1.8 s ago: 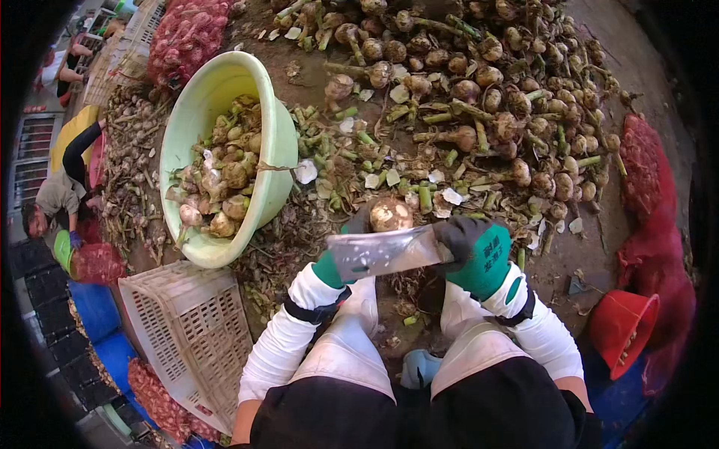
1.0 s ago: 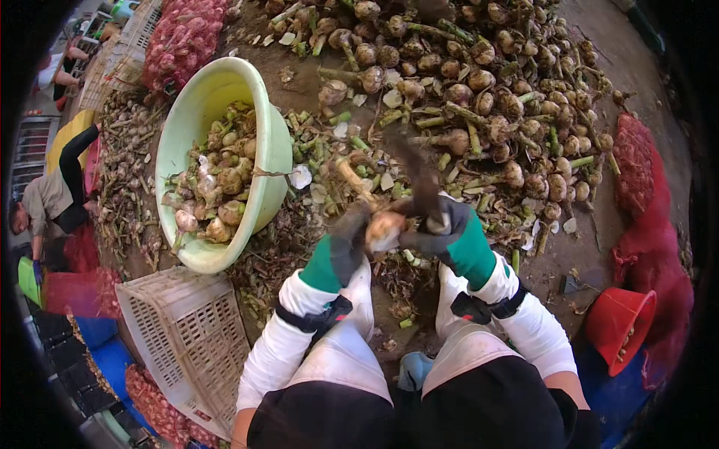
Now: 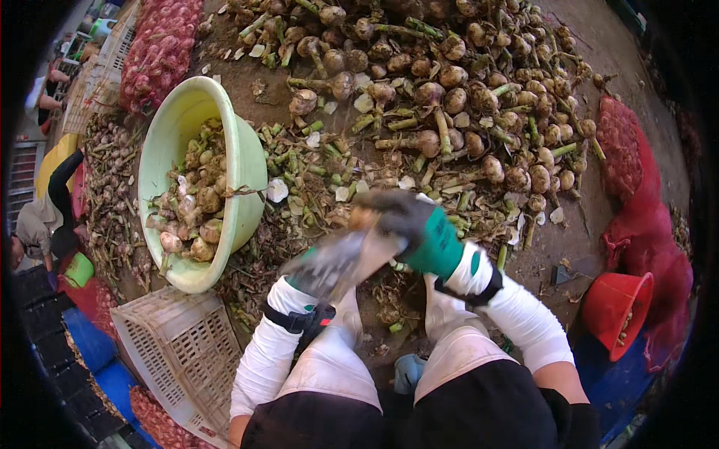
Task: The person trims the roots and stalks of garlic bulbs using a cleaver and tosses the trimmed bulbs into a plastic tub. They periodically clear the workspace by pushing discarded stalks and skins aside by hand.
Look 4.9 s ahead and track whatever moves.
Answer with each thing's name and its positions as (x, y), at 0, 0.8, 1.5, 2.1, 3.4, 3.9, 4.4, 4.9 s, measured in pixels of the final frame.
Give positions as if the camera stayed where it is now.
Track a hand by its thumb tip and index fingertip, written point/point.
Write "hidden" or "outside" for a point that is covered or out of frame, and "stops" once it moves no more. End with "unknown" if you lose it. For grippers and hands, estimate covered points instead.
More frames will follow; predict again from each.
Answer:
steel cleaver: (351, 262) (359, 286) (395, 214) (441, 118) (412, 228) (411, 171) (393, 169) (471, 190)
garlic bulb: (363, 219) (357, 259) (367, 277) (195, 200) hidden hidden hidden hidden
garlic bulb: (428, 94) (428, 94) (428, 94) (435, 99) (371, 294) (365, 223) (376, 227) (248, 253)
left hand: (357, 268)/(354, 233) (368, 310)/(384, 274) (367, 251)/(378, 244) (277, 209)/(318, 193) (366, 323)/(387, 293) (356, 232)/(365, 203) (350, 213)/(371, 198) (201, 223)/(242, 209)
right hand: (385, 247)/(370, 221) (429, 275)/(433, 240) (424, 233)/(425, 218) (442, 136)/(452, 124) (435, 263)/(441, 241) (397, 234)/(396, 217) (388, 251)/(392, 208) (461, 198)/(466, 196)

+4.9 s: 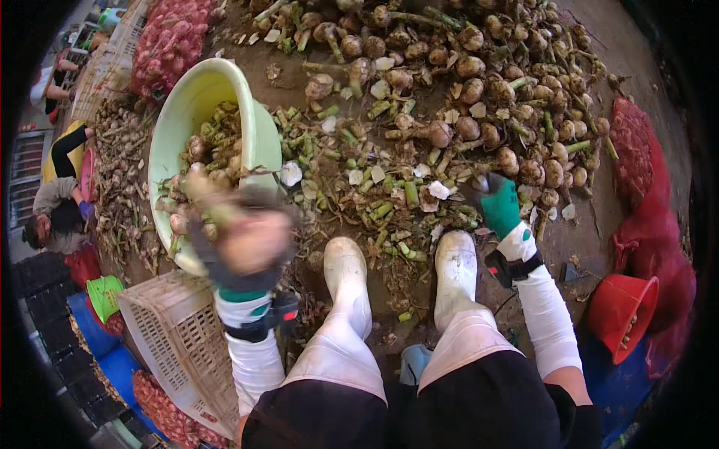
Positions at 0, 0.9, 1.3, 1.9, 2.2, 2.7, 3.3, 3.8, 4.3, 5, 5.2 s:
steel cleaver: (476, 180) (359, 277) (429, 196) (375, 220) (469, 158) (411, 180) (383, 260) (426, 202) (459, 135) (363, 264) (372, 265)
garlic bulb: (254, 239) (185, 188) hidden hidden hidden hidden hidden hidden hidden hidden hidden
garlic bulb: (439, 134) (368, 232) (393, 312) (372, 254) (259, 241) (199, 186) hidden hidden hidden hidden hidden
garlic bulb: (467, 128) (467, 128) (467, 128) (467, 128) (467, 128) (385, 195) (371, 239) (386, 228) (184, 258) hidden hidden
garlic bulb: (490, 135) (490, 135) (490, 135) (490, 135) (490, 135) (490, 135) (490, 135) (490, 135) (439, 178) (375, 229) (378, 238)
left hand: (208, 208)/(248, 194) (341, 292)/(345, 264) (381, 315)/(397, 280) (355, 229)/(372, 221) (234, 203)/(267, 193) (383, 213)/(393, 200) (367, 284)/(395, 262) (370, 220)/(367, 194) (217, 202)/(246, 187) (335, 260)/(344, 246) (358, 283)/(370, 266)
right hand: (466, 187)/(472, 185) (422, 280)/(415, 249) (443, 232)/(451, 220) (408, 238)/(411, 214) (468, 192)/(473, 188) (408, 205)/(407, 175) (426, 246)/(430, 223) (403, 243)/(403, 212) (479, 173)/(490, 163) (421, 271)/(418, 241) (421, 258)/(424, 238)

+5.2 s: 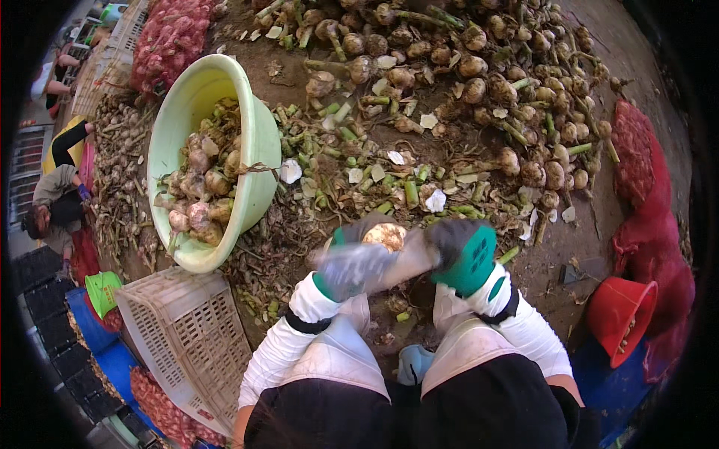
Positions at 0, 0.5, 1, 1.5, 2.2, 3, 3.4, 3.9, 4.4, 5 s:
steel cleaver: (376, 265) (438, 199) (512, 154) (371, 251) (519, 167) (514, 168) (482, 101) (374, 302) (356, 272) (493, 205)
garlic bulb: (384, 238) (409, 225) (208, 232) hidden hidden hidden hidden hidden hidden hidden
garlic bulb: (509, 162) (509, 162) (441, 188) (387, 208) (397, 283) (257, 249) (190, 165) hidden hidden hidden
garlic bulb: hidden hidden hidden hidden hidden hidden hidden (366, 187) (380, 221) (376, 316)
garlic bulb: hidden hidden hidden hidden hidden hidden hidden (414, 150) (406, 136) (406, 136)
left hand: (361, 283)/(374, 265) (374, 214)/(367, 182) (221, 192)/(254, 177) (365, 238)/(366, 218) (398, 303)/(407, 252) (242, 206)/(254, 172) (345, 176)/(373, 177) (383, 200)/(393, 189) (352, 281)/(356, 252) (372, 314)/(388, 285)
right hand: (427, 259)/(432, 239) (421, 240)/(420, 212) (515, 191)/(530, 173) (424, 246)/(419, 220) (491, 205)/(490, 202) (506, 174)/(511, 164) (515, 130)/(516, 120) (434, 275)/(420, 246) (416, 275)/(424, 244) (467, 220)/(471, 210)

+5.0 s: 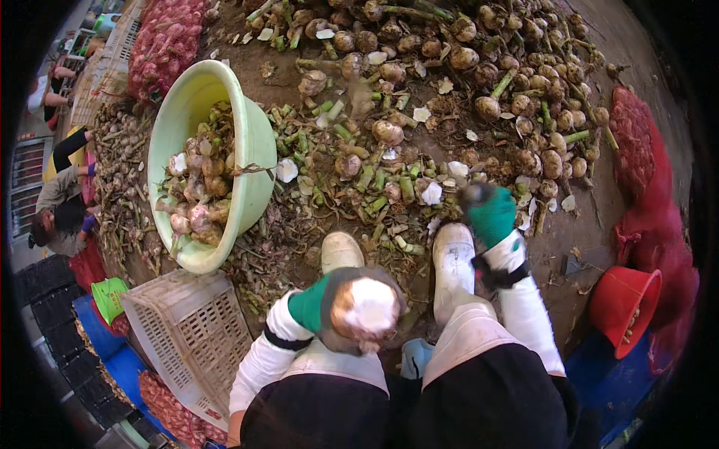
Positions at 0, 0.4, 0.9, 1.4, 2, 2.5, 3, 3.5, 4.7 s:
steel cleaver: (474, 193) (409, 197) (388, 111) (354, 211) (348, 272) (371, 270) (406, 147) (411, 216) (351, 250)
garlic bulb: (365, 309) (367, 222) (163, 239) hidden hidden hidden hidden hidden hidden
garlic bulb: (388, 132) (388, 132) (388, 132) (375, 183) (364, 225) (364, 241) (375, 222) (336, 257) hidden
garlic bulb: (347, 165) (347, 165) (347, 165) (347, 165) (347, 165) (347, 165) (347, 165) (347, 165) (345, 217)
left hand: (361, 307)/(375, 278) (361, 209)/(376, 197) (211, 189)/(248, 167) (369, 222)/(372, 204) (337, 261)/(350, 247) (375, 270)/(378, 244) (373, 241)/(364, 197) (340, 227)/(334, 217) (331, 237)/(349, 231)
right hand: (449, 211)/(453, 200) (389, 231)/(390, 208) (405, 154)/(422, 134) (381, 227)/(380, 195) (404, 273)/(406, 241) (411, 261)/(416, 232) (393, 230)/(392, 213) (417, 225)/(425, 212) (400, 260)/(397, 227)

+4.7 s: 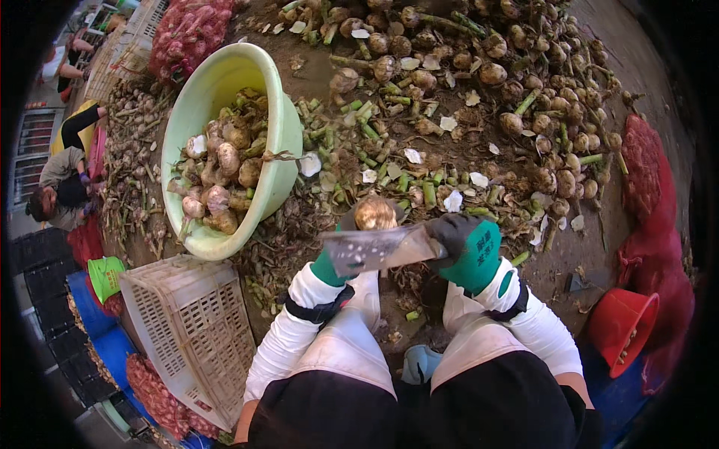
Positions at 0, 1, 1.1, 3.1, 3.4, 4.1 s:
steel cleaver: (380, 248) (388, 215) (412, 199) (443, 150) (462, 206) (451, 149)
garlic bulb: (374, 214) (400, 232) (397, 238) hidden hidden hidden
garlic bulb: (510, 123) (510, 123) (510, 123) (417, 213) (393, 246) (206, 178)
left hand: (357, 233)/(374, 229) (377, 209)/(400, 205) (382, 211)/(399, 203) (397, 207)/(393, 175) (399, 221)/(403, 216) (428, 223)/(422, 189)
right hand: (427, 263)/(428, 229) (425, 239)/(430, 213) (440, 227)/(446, 210) (432, 227)/(434, 202) (463, 221)/(469, 204) (479, 187)/(486, 162)

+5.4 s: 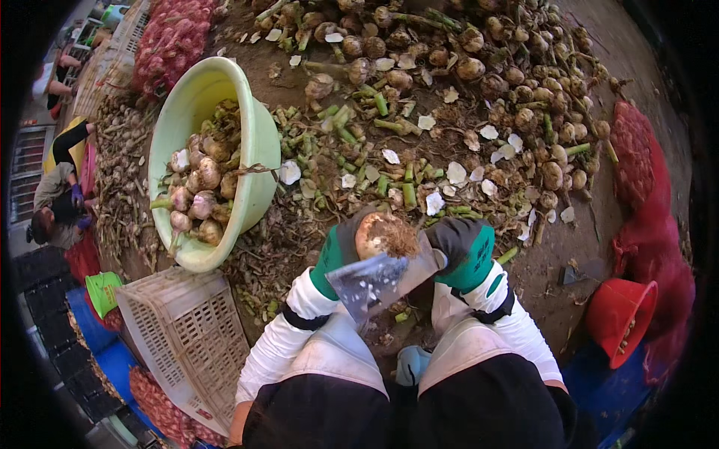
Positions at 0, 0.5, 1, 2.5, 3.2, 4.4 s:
steel cleaver: (380, 278) (425, 157) (490, 198) (383, 255) (377, 285) (479, 159)
garlic bulb: (381, 236) (396, 233) (336, 231) (183, 162) (183, 162) hidden
garlic bulb: hidden hidden hidden (390, 219) (397, 241) hidden
left hand: (362, 315)/(377, 284) (409, 241)/(398, 192) (305, 210)/(327, 188) (396, 230)/(386, 199) (387, 282)/(392, 252) (428, 252)/(418, 194)
right hand: (421, 270)/(428, 238) (431, 230)/(428, 218) (480, 198)/(487, 193) (440, 270)/(439, 240) (426, 270)/(432, 239) (470, 230)/(471, 210)

